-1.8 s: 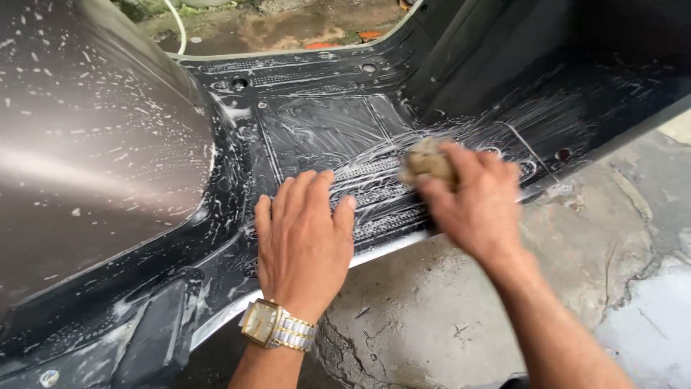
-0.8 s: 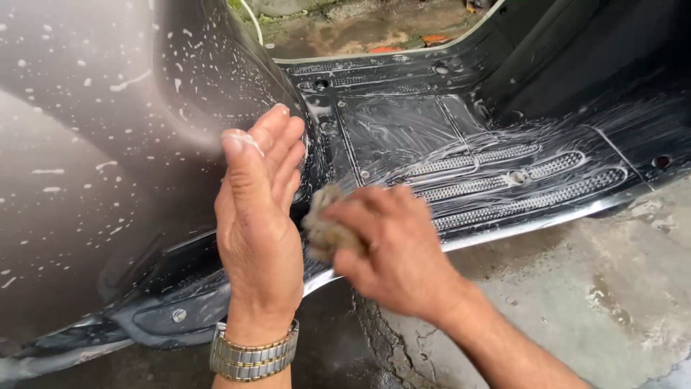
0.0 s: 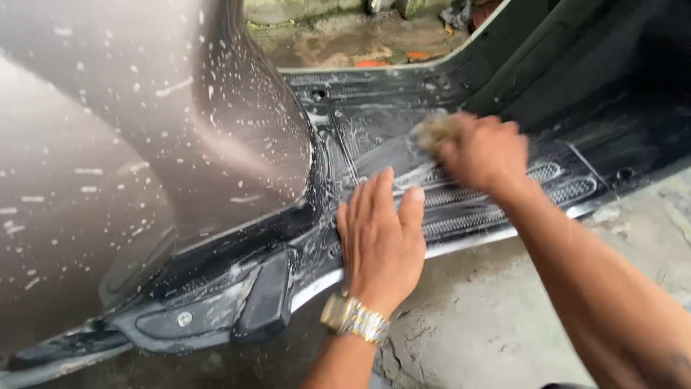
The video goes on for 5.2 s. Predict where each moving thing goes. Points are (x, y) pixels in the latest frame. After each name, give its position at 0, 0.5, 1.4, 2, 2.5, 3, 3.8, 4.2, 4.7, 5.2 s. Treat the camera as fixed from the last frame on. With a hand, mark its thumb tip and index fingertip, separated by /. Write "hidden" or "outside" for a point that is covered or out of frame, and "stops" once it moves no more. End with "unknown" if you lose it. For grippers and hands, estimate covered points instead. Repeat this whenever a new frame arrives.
tan soapy cleaning rag: (437, 134) (406, 123) (479, 177) (515, 181) (543, 167) (519, 175) (415, 223) (459, 209) (411, 228) (449, 128)
left hand: (416, 183)/(391, 169) (415, 185)/(381, 161) (430, 212)/(417, 188) (431, 214)/(417, 190) (428, 215)/(415, 194) (408, 190)/(398, 170) (405, 177)/(384, 156) (420, 196)/(410, 178) (392, 192)/(395, 171) (380, 224)/(362, 192)
right hand: (443, 147)/(463, 129) (406, 138)/(429, 116) (488, 186)/(486, 160) (512, 199)/(515, 167) (537, 190)/(547, 153) (511, 176)/(531, 172) (429, 248)/(419, 225) (471, 236)/(467, 193) (404, 231)/(391, 213) (432, 137)/(466, 120)

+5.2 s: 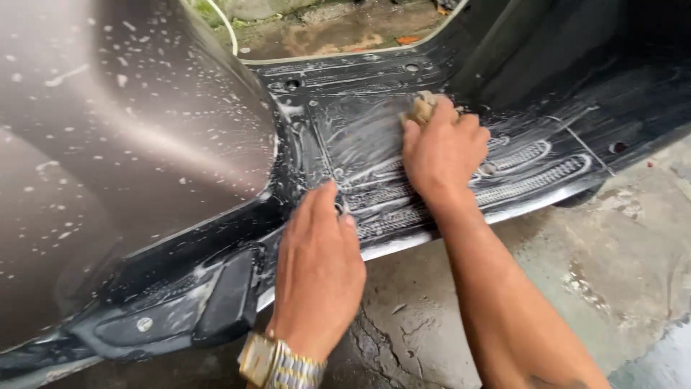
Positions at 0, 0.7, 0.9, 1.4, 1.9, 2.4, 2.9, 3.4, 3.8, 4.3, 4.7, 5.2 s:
tan soapy cleaning rag: (425, 110) (408, 149) (398, 165) (453, 138) (503, 125) (399, 175) (398, 200) (407, 169) (378, 147) (413, 167) (420, 174) (457, 103)
left hand: (348, 217)/(331, 184) (371, 225)/(360, 188) (377, 218)/(362, 177) (390, 232)/(366, 183) (390, 237)/(371, 197) (389, 197)/(361, 158) (412, 217)/(390, 169) (410, 161)/(392, 154) (388, 162)/(371, 151) (452, 188)/(432, 144) (447, 200)/(438, 156) (467, 122)/(467, 98)
right hand: (408, 121)/(443, 100) (415, 160)/(416, 147) (414, 181)/(400, 158) (466, 152)/(455, 136) (510, 143)/(529, 121) (415, 185)/(398, 156) (412, 218)/(382, 151) (452, 267)/(466, 176) (445, 260)/(469, 170) (429, 251)/(454, 157) (435, 254)/(460, 159) (428, 257)/(457, 152)

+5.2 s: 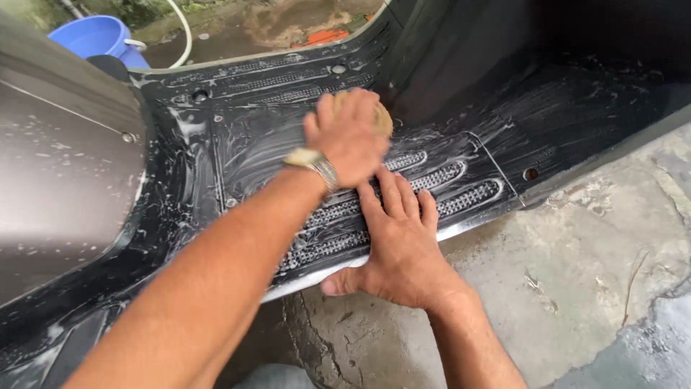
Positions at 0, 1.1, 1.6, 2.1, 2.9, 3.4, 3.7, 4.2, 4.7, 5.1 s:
tan soapy cleaning rag: (365, 117) outside (236, 115) outside (496, 24) (436, 44) (324, 117) (336, 128) (236, 187) (100, 367)
left hand: (374, 140)/(380, 109) (90, 118)/(54, 92) (255, 123)/(239, 112) outside (495, 83)/(535, 3) (456, 92)/(437, 24) (333, 124)/(333, 118) (346, 143)/(351, 143) (255, 195)/(219, 169) outside/(124, 327)
right hand: (318, 295)/(360, 175) (326, 292)/(361, 176) (317, 288)/(360, 177) (344, 258)/(352, 210) (332, 260)/(337, 195) (309, 278)/(354, 179) (310, 276)/(360, 173) (312, 273)/(365, 173) (321, 271)/(374, 167) (325, 265)/(371, 171)

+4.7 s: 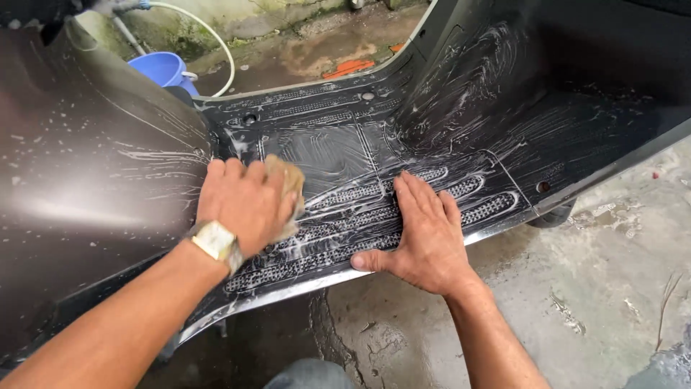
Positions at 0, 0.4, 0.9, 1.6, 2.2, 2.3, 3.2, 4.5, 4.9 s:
tan soapy cleaning rag: (281, 192) (174, 332) (139, 366) (257, 299) (310, 252) (311, 247) (369, 188) (358, 145) (363, 174)
left hand: (296, 199)/(267, 177) (182, 354)/(192, 301) (147, 368)/(143, 331) (258, 287)/(245, 286) (281, 223)/(274, 177) (282, 222)/(281, 177) (312, 257)/(299, 221) (315, 241)/(295, 217) (316, 241)/(297, 217)
right hand: (353, 266)/(400, 178) (356, 260)/(397, 181) (357, 260)/(396, 185) (345, 250)/(388, 184) (292, 304)/(297, 219) (288, 256)/(294, 219) (364, 184)/(365, 183) (355, 144)/(367, 115) (363, 183)/(362, 164)

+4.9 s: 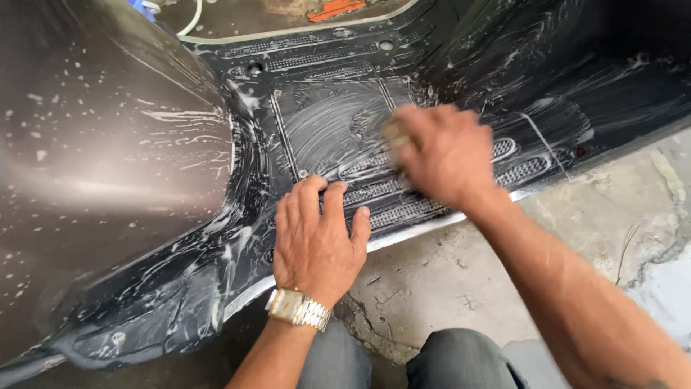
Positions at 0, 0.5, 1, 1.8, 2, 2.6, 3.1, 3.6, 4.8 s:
tan soapy cleaning rag: (399, 137) (363, 193) (456, 173) (275, 238) (457, 173) (630, 82) (318, 202) (449, 132) (201, 157)
left hand: (362, 209)/(339, 185) (347, 205)/(327, 171) (347, 214)/(341, 187) (241, 246)/(245, 210) (252, 251)/(258, 217) (300, 230)/(305, 205) (290, 225)/(281, 195) (278, 218)/(268, 191) (136, 340)/(133, 293)
right hand: (401, 147)/(398, 126) (367, 209)/(358, 172) (452, 178)/(459, 142) (271, 249)/(278, 215) (453, 180)/(475, 158) (641, 88)/(636, 68) (315, 212)/(314, 184) (450, 135)/(479, 121) (201, 135)/(213, 115)

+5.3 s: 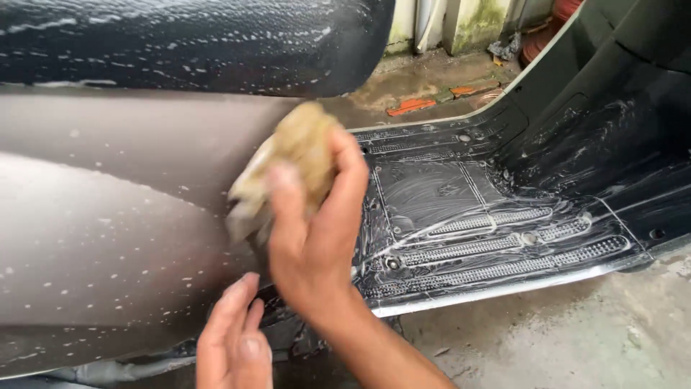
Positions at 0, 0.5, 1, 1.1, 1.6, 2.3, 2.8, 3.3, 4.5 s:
tan soapy cleaning rag: (289, 168) (123, 146) (234, 188) (247, 228) (302, 276) (321, 244) (319, 185) (331, 143) (394, 231)
left hand: (250, 342)/(239, 292) (195, 367)/(192, 314) outside/(113, 366) (152, 378)/(181, 341) (206, 364)/(220, 335) (263, 348)/(259, 326) (337, 302)/(333, 283) (339, 293)/(337, 277) (321, 300)/(330, 281)
right hand: (285, 175)/(334, 135) (157, 179)/(109, 144) (232, 217)/(269, 173) (245, 251)/(272, 214) (315, 292)/(316, 276) (310, 248)/(345, 248) (324, 196)/(338, 160) (340, 132)/(363, 96) (394, 244)/(402, 229)

